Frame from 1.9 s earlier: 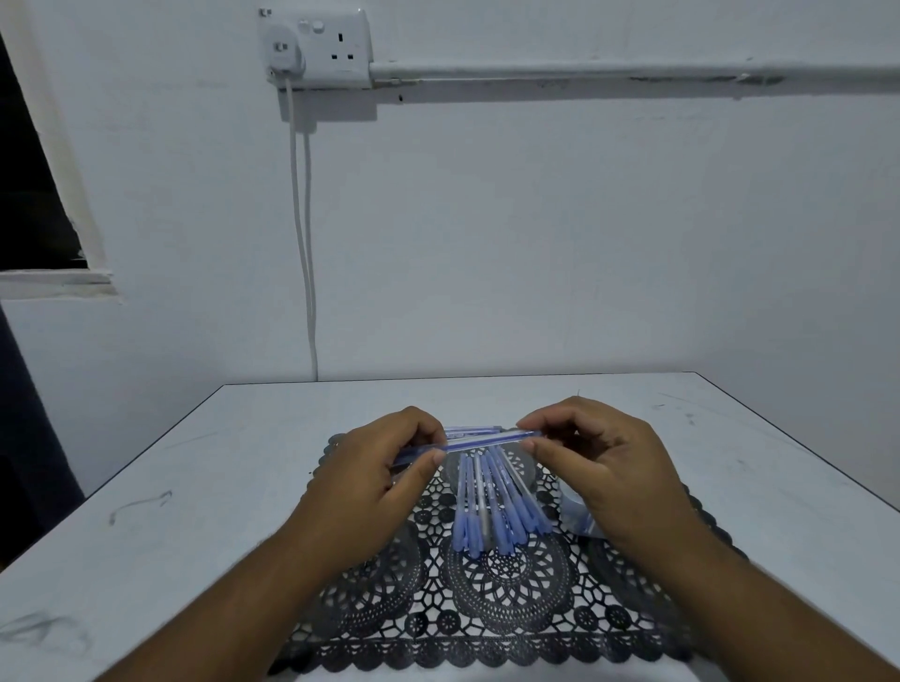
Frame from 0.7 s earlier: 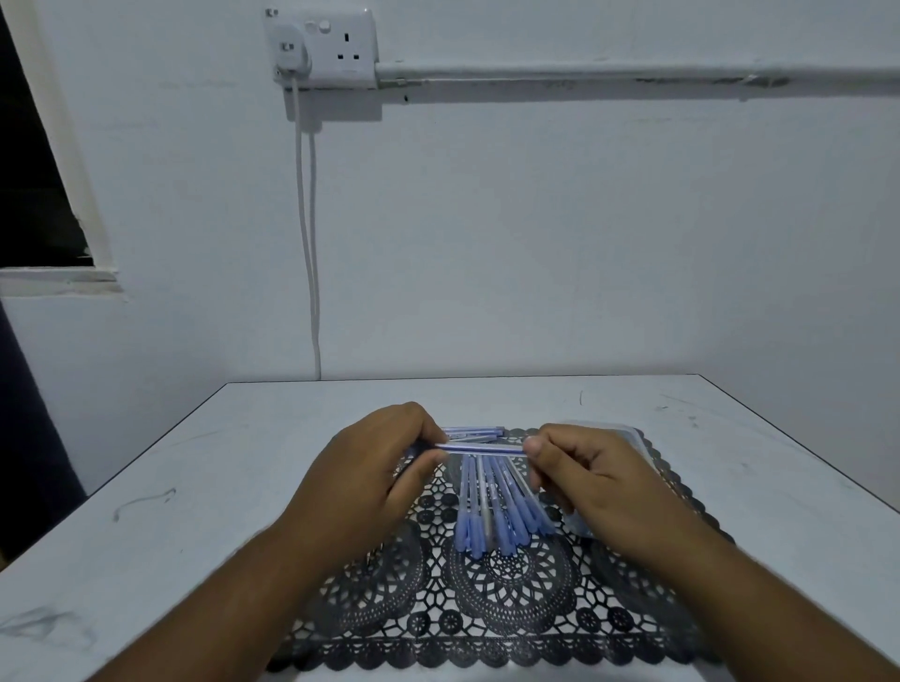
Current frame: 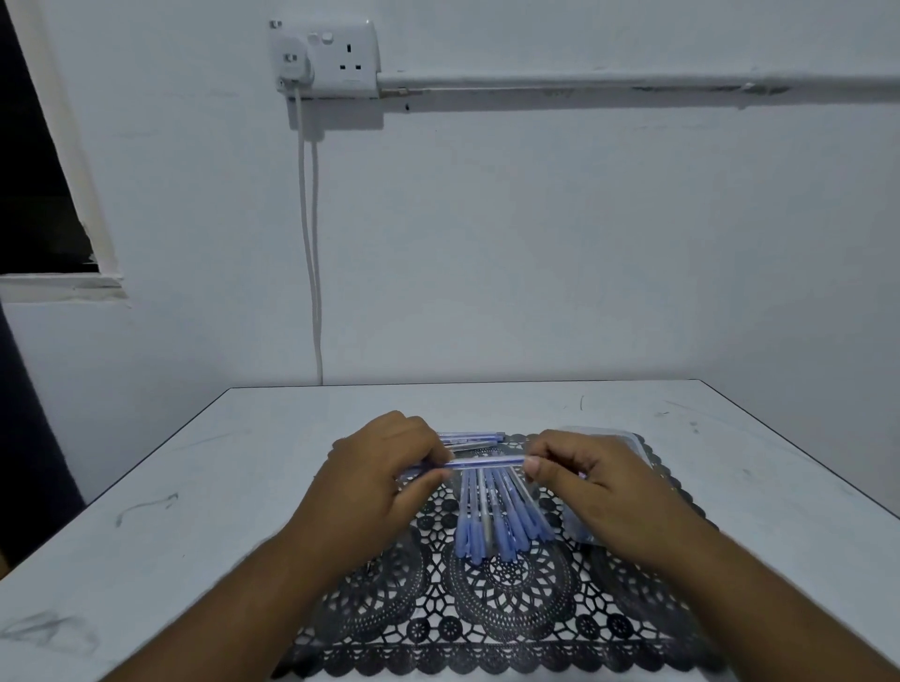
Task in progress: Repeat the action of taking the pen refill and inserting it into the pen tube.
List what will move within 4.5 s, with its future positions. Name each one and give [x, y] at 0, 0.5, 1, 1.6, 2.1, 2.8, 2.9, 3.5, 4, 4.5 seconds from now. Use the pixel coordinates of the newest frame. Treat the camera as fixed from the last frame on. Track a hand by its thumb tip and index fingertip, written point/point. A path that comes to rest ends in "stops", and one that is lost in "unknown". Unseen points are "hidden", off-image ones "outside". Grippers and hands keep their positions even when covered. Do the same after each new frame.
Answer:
clear pen with blue cap: [472, 463] [449, 431] [447, 445] [437, 450] stops
clear pen with blue cap: [463, 512] [463, 512] [463, 512] [461, 509] [470, 484] [463, 479] [464, 476] [462, 472] [408, 442] [497, 586]
blue pen refill: hidden hidden hidden hidden hidden hidden hidden hidden [534, 407] [506, 414]
left hand: [453, 464]/[442, 475] [434, 431]/[437, 433] [439, 443]/[433, 435] [464, 511]/[435, 521] [449, 491]/[449, 502] [440, 470]/[437, 474] [439, 468]/[435, 477] [439, 466]/[439, 475] [390, 440]/[397, 453] [496, 579]/[505, 553]
right hand: [526, 458]/[533, 485] [564, 425]/[553, 444] [545, 440]/[546, 469] [528, 455]/[529, 480] [532, 433]/[522, 499] [516, 469]/[542, 515] [515, 475]/[539, 512] [514, 476]/[531, 458] [603, 389]/[598, 386] [574, 407]/[569, 404]

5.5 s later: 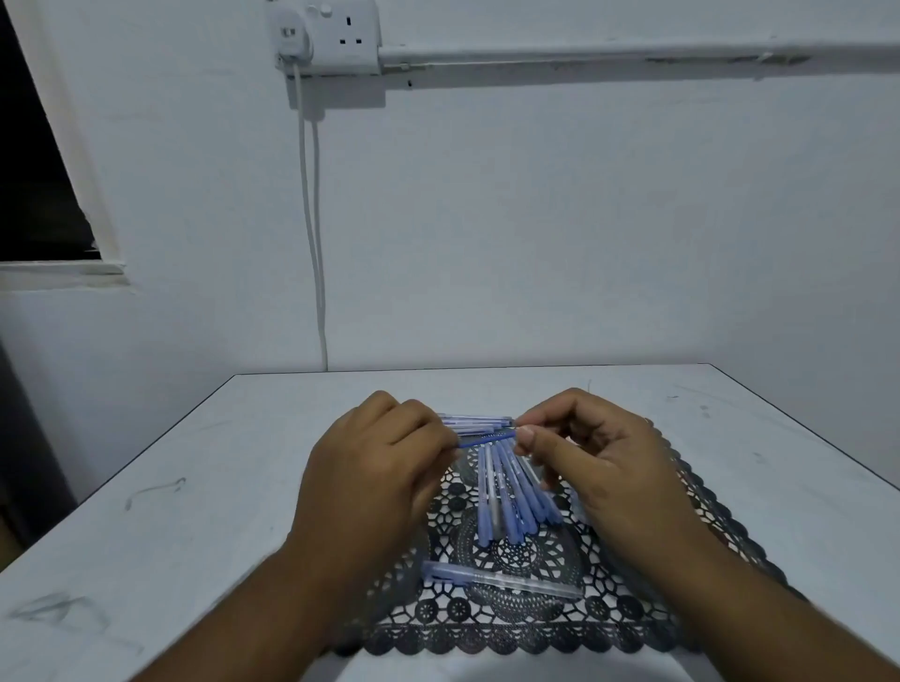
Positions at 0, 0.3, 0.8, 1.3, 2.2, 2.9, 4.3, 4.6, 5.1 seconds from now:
clear pen with blue cap: [501, 579] [501, 579] [501, 579] [505, 581] [453, 459] [427, 425] [430, 428] [466, 458] [451, 448]
blue pen refill: [471, 442] [448, 417] [392, 500] hidden hidden hidden hidden hidden hidden
blue pen refill: hidden hidden hidden hidden [552, 414] [531, 429] [540, 430] [521, 458] hidden
left hand: [449, 446]/[445, 446] [424, 428]/[423, 431] [384, 480]/[387, 478] [501, 568]/[502, 551] [441, 471]/[443, 473] [411, 435]/[415, 436] [401, 434]/[406, 431] [440, 459]/[444, 461] [439, 457]/[441, 441]
right hand: [522, 434]/[521, 435] [609, 375]/[600, 379] [600, 448]/[632, 473] [597, 452]/[620, 458] [548, 422]/[560, 446] [552, 440]/[574, 473] [556, 430]/[579, 456] [527, 451]/[530, 460] [567, 401]/[551, 397]

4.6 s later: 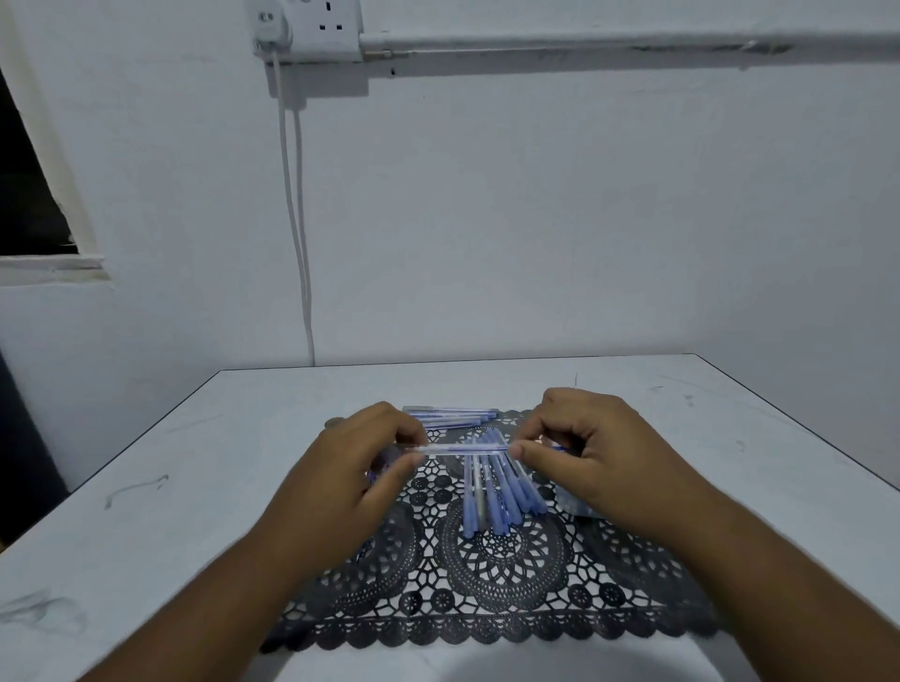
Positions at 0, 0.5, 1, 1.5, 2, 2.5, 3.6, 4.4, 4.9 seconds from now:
clear pen with blue cap: [447, 450] [433, 440] [434, 436] [442, 439] [445, 438] [447, 441] [452, 442] [433, 426] [425, 433]
left hand: [423, 451]/[426, 453] [422, 449]/[424, 433] [421, 444]/[423, 438] [420, 448]/[425, 449] [422, 449]/[431, 447] [422, 449]/[429, 449] [423, 441]/[427, 437] [432, 413]/[427, 398] [474, 500]/[434, 504]
right hand: [509, 442]/[512, 451] [549, 391]/[533, 387] [509, 430]/[508, 418] [506, 434]/[500, 428] [507, 426]/[505, 435] [501, 441]/[507, 445] [511, 438]/[536, 478] [537, 412]/[552, 440] [518, 431]/[530, 457]

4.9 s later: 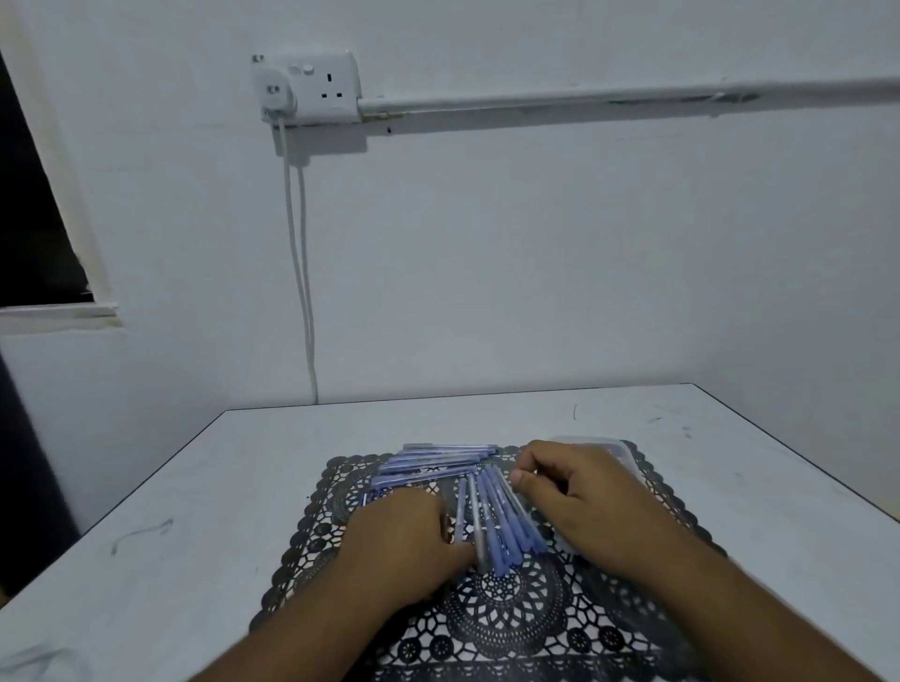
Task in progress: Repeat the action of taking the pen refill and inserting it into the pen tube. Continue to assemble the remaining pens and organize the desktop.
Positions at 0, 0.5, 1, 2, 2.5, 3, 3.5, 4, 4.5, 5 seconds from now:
clear pen with blue cap: [460, 520] [439, 445] [450, 477] [443, 475] [396, 454] [470, 577] [475, 603] stops
blue pen refill: hidden hidden hidden hidden [518, 422] [485, 409] [465, 432] [445, 473] [449, 471] [375, 502]
left hand: [472, 541]/[433, 546] [415, 467]/[398, 476] [414, 476]/[423, 466] [409, 472]/[411, 491] [373, 458]/[374, 479] [460, 567]/[453, 569] [486, 577]/[471, 552] [419, 474]/[420, 468] [424, 474]/[422, 479] [374, 504]/[377, 507]
right hand: [511, 471]/[524, 497] [527, 442]/[510, 468] [521, 471]/[535, 523] [506, 471]/[510, 472] [575, 416]/[569, 405] [554, 417]/[547, 411] [532, 440]/[526, 432] [497, 471]/[492, 459] [501, 466]/[508, 456] [608, 419]/[595, 445]

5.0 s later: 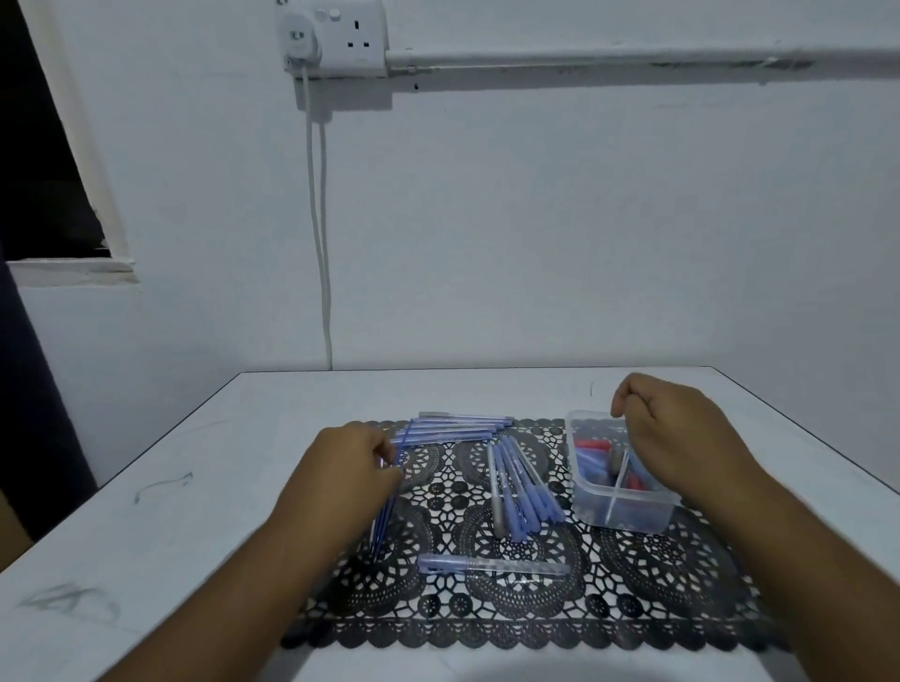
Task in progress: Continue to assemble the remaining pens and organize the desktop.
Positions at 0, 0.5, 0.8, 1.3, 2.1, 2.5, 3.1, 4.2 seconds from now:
clear pen with blue cap: [492, 565] [492, 565] [490, 564] [495, 563] [479, 476] [430, 415] [424, 415] [444, 438]
blue pen refill: [394, 464] [382, 502] hidden hidden hidden hidden hidden hidden
white pen refill: [619, 484] hidden hidden hidden [588, 403] [554, 409] [561, 414] [549, 438]
left hand: [392, 466]/[396, 469] [384, 475]/[369, 479] [479, 547]/[474, 520] [480, 563]/[475, 542] [463, 481]/[461, 486] [410, 429]/[412, 431] [404, 426]/[404, 429] [412, 445]/[418, 443]
right hand: [634, 392]/[618, 418] [589, 460]/[608, 469] [600, 452]/[611, 461] [604, 454]/[625, 460] [589, 403]/[598, 432] [562, 411]/[563, 437] [564, 412]/[579, 438] [557, 432]/[574, 452]

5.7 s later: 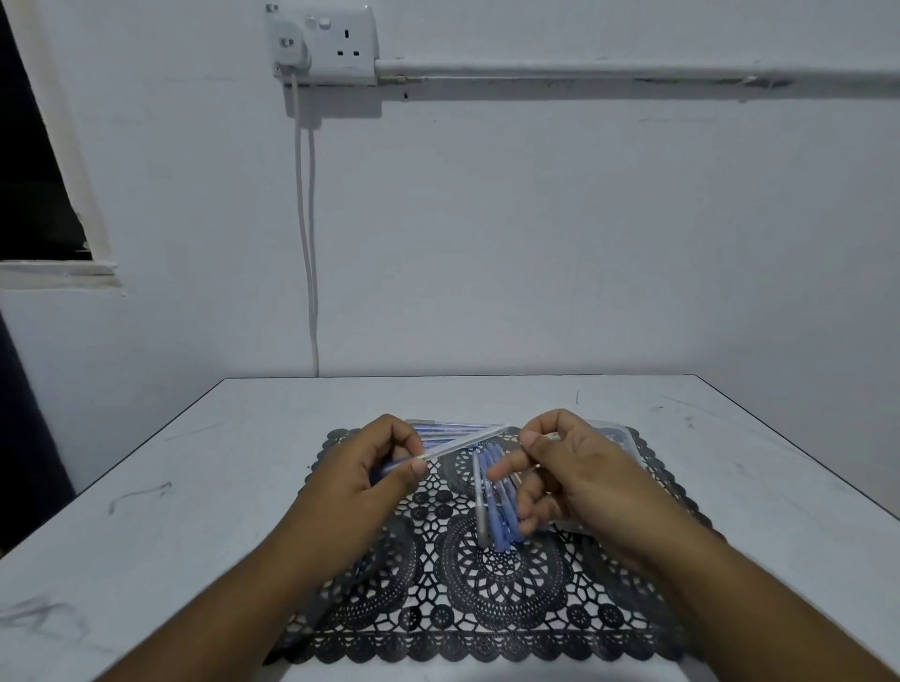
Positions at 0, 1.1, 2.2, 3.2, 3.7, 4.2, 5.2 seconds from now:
clear pen with gray cap: [480, 501] [480, 501] [480, 501] [480, 501] [480, 501] [480, 501] [440, 444]
left hand: [422, 459]/[420, 458] [423, 458]/[420, 463] [429, 465]/[422, 469] [430, 460]/[434, 457] [425, 435]/[428, 431] [423, 440]/[419, 429] [417, 464]/[415, 478]
right hand: [521, 432]/[517, 445] [514, 438]/[510, 432] [526, 427]/[529, 484] [514, 448]/[531, 480] [555, 405]/[551, 438] [541, 423]/[554, 454] [527, 432]/[527, 457]

